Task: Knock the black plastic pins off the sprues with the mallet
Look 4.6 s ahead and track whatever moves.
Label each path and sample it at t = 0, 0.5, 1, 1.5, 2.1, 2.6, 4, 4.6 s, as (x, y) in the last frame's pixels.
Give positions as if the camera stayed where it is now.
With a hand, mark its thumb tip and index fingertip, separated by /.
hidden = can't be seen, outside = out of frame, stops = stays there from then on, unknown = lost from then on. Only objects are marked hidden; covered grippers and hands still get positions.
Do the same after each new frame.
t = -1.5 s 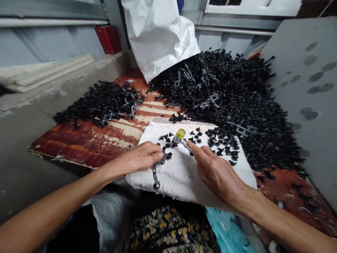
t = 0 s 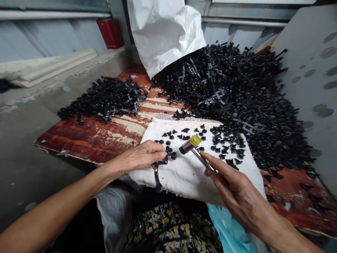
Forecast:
mallet with yellow and black tips: (206, 164) (208, 167) (185, 160) (184, 152) (198, 157) (198, 158) (187, 151) (195, 151)
black plastic lattice sprue: (158, 165) (163, 166) (168, 183) (164, 166) (158, 152) (158, 152) (160, 147) (161, 147)
left hand: (170, 157)/(156, 161) (172, 160)/(159, 164) (175, 172)/(170, 181) (175, 155)/(165, 157) (166, 145)/(160, 148) (166, 145)/(161, 148) (166, 146)/(161, 146) (165, 146)/(159, 145)
right hand: (212, 171)/(197, 154) (211, 173)/(200, 156) (178, 162)/(172, 150) (176, 153)/(174, 141) (194, 160)/(191, 152) (194, 160)/(191, 152) (200, 168)/(184, 144) (204, 170)/(191, 143)

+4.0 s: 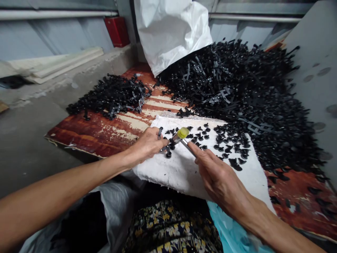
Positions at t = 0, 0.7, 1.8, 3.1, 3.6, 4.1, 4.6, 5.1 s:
mallet with yellow and black tips: (190, 148) (198, 149) (259, 165) (209, 179) (210, 165) (208, 165) (208, 165) (193, 150)
black plastic lattice sprue: hidden hidden hidden (176, 168) (153, 149) (155, 148) (155, 148) (152, 147)
left hand: (169, 143)/(164, 142) (168, 143)/(162, 142) (181, 111)/(187, 111) (183, 157)/(175, 165) (164, 140)/(157, 144) (158, 139)/(158, 143) (158, 140)/(158, 144) (156, 139)/(155, 144)
right hand: (203, 165)/(187, 142) (207, 168)/(194, 140) (260, 162)/(252, 153) (194, 173)/(193, 176) (199, 162)/(199, 166) (197, 163)/(199, 166) (196, 163)/(197, 166) (194, 159)/(187, 142)

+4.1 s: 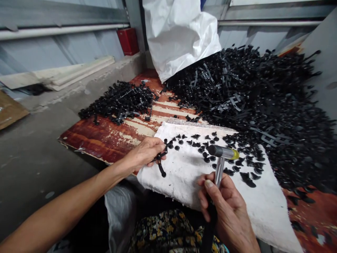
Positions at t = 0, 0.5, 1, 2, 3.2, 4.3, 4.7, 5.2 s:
mallet with yellow and black tips: (217, 180) (217, 180) (201, 162) (185, 146) (197, 155) (212, 172) stops
black plastic lattice sprue: (160, 156) (160, 156) (158, 155) (160, 158) (171, 163) (167, 146) stops
left hand: (164, 146)/(163, 152) (164, 147)/(163, 152) (162, 147)/(161, 152) (163, 149)/(161, 156) (177, 162)/(170, 162) (171, 143)/(167, 145) stops
right hand: (205, 177)/(206, 180) (204, 177)/(205, 179) (202, 171)/(194, 153) (199, 162)/(183, 141) (182, 157)/(191, 160) (203, 174)/(201, 175) stops

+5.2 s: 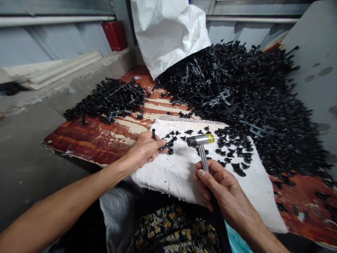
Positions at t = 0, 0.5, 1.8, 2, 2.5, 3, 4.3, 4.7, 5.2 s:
mallet with yellow and black tips: (204, 164) (204, 165) (201, 146) (196, 149) (205, 161) (208, 163) (205, 165) (196, 143) (202, 137)
black plastic lattice sprue: (161, 144) (161, 144) (161, 143) (161, 143) (167, 154) (171, 151) (167, 151) (167, 149) (169, 151)
left hand: (164, 140)/(160, 142) (164, 139)/(160, 140) (166, 142)/(163, 143) (165, 142)/(162, 143) (171, 142)/(164, 148) (177, 139)/(169, 148) (171, 140)/(164, 148) stops
right hand: (196, 167)/(195, 169) (196, 168)/(194, 167) (199, 161)/(191, 130) (198, 165)/(187, 137) (203, 164)/(200, 147) (208, 163)/(203, 149) (204, 166)/(199, 151) (203, 153)/(189, 132) (204, 152)/(191, 126)

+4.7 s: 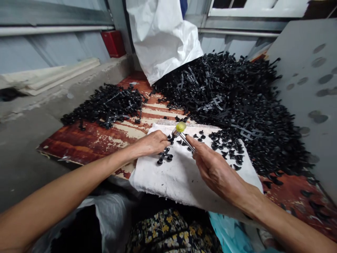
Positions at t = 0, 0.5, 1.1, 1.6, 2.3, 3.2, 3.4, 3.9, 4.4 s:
mallet with yellow and black tips: (191, 147) (196, 141) (196, 149) (196, 155) (235, 173) (241, 180) (240, 181) (239, 181) (231, 177)
black plastic lattice sprue: (164, 153) (166, 155) (166, 153) (175, 174) (185, 171) (194, 165) (194, 165) stops
left hand: (167, 144)/(161, 150) (168, 145)/(162, 149) (168, 144)/(163, 151) (177, 159)/(171, 160) (191, 164)/(185, 172) (197, 159)/(187, 163) stops

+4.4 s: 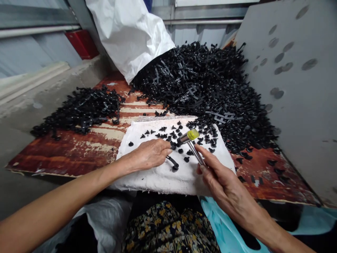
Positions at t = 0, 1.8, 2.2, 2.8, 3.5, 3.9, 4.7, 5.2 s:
mallet with yellow and black tips: (200, 160) hidden hidden (226, 162) (226, 168) (228, 166) (228, 169) (228, 169)
black plastic lattice sprue: hidden hidden (191, 95) (198, 174) (176, 166) (186, 164) (179, 163) (187, 163)
left hand: (170, 151)/(161, 156) (190, 107)/(193, 108) (196, 88)/(194, 96) (210, 178)/(204, 185) (192, 161)/(178, 168) (196, 155)/(183, 163) (189, 154)/(179, 162) (196, 157)/(182, 165)

